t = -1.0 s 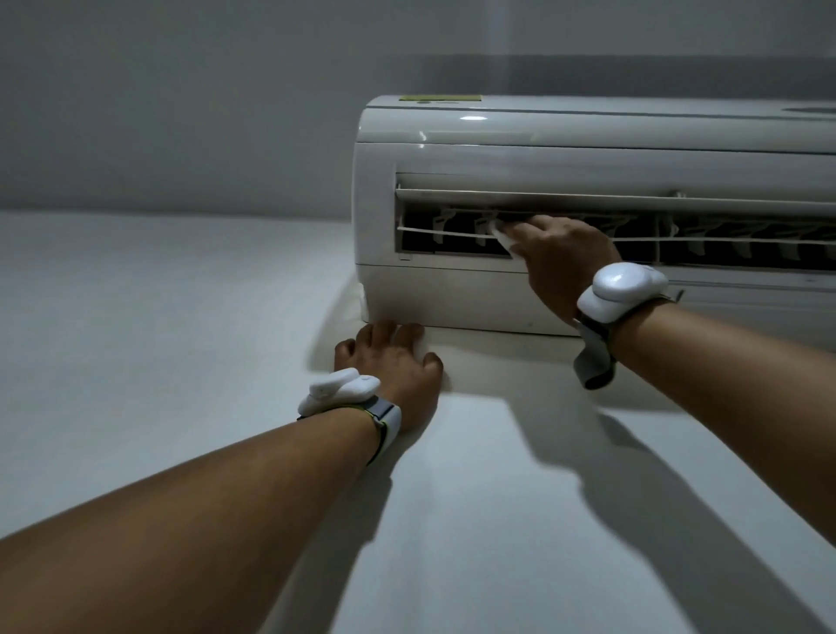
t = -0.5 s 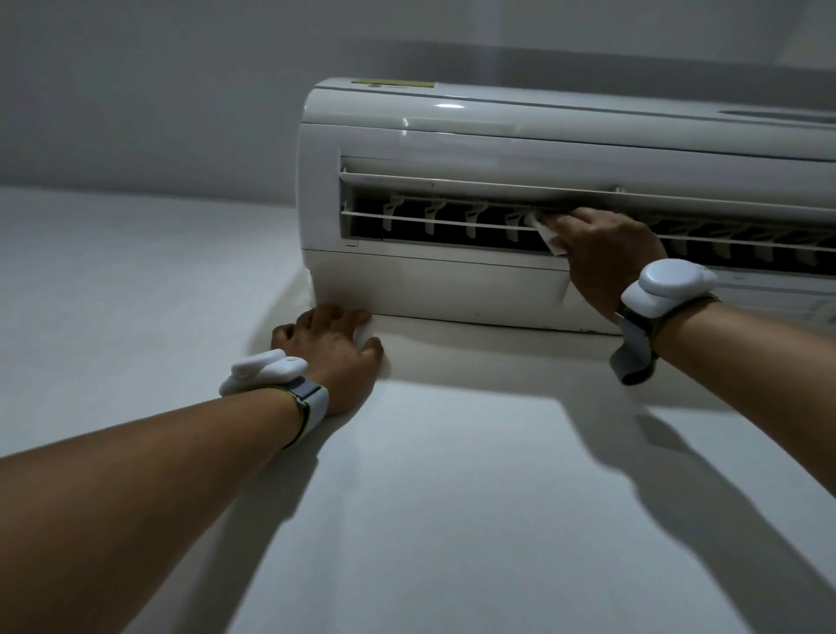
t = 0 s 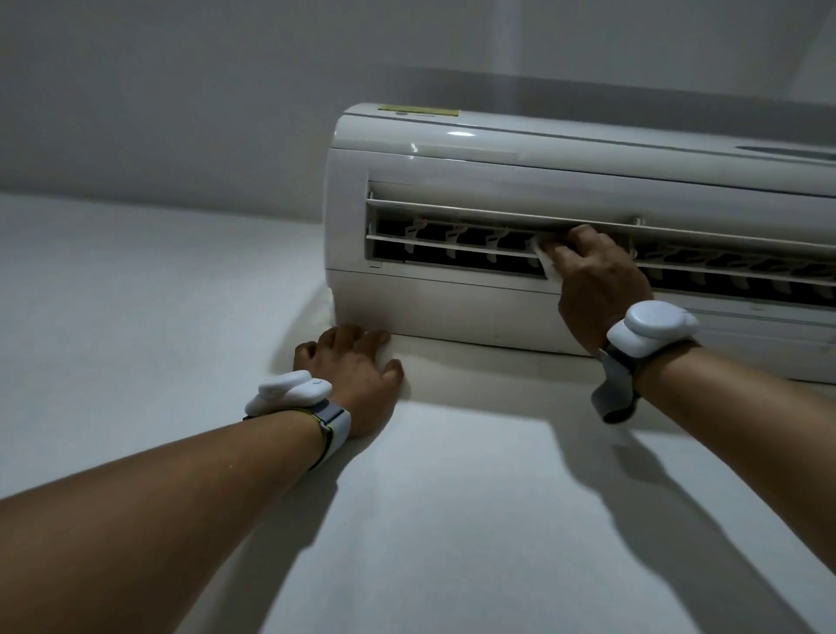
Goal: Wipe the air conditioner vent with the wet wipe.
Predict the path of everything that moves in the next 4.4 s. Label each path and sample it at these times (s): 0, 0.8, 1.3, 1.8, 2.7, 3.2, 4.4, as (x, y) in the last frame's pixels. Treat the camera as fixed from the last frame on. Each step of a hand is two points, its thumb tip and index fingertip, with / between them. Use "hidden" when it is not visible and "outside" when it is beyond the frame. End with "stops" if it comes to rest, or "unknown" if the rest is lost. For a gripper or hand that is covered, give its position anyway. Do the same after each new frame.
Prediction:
white wet wipe: (545, 258) (374, 240) (440, 250) (541, 261) (472, 248) (399, 253) (548, 284)
right hand: (561, 257)/(548, 239) (381, 235)/(380, 230) (462, 253)/(437, 224) (568, 258)/(540, 235) (493, 259)/(486, 238) (421, 280)/(406, 251) (566, 290)/(566, 284)

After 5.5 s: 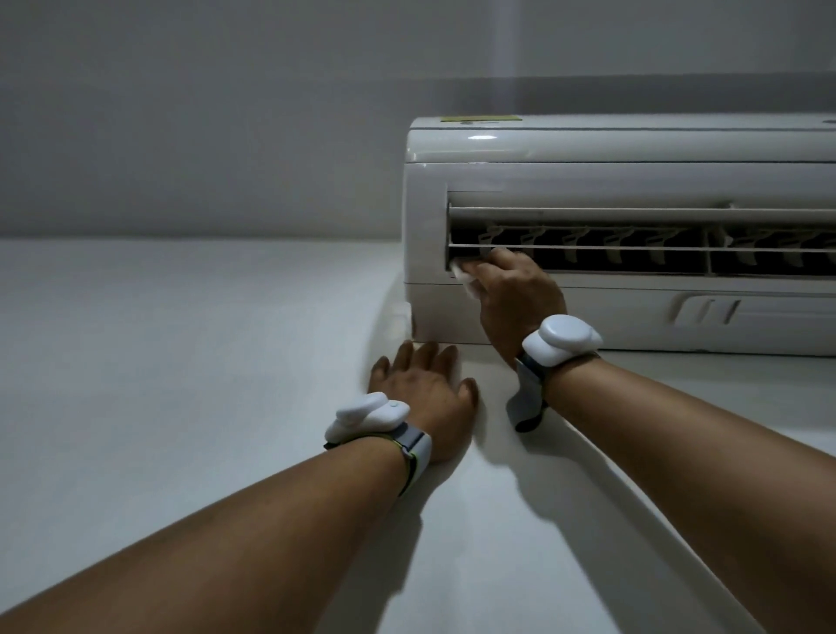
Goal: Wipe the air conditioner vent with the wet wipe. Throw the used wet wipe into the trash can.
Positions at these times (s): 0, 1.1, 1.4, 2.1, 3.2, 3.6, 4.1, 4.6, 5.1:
white wet wipe: (465, 277) (561, 439) (545, 569) hidden hidden hidden hidden hidden hidden
left hand: (471, 372)/(454, 336) (490, 430)/(491, 452) (470, 520)/(428, 562) unknown
right hand: (468, 274)/(465, 267) (554, 404)/(557, 401) (519, 513)/(545, 533) unknown

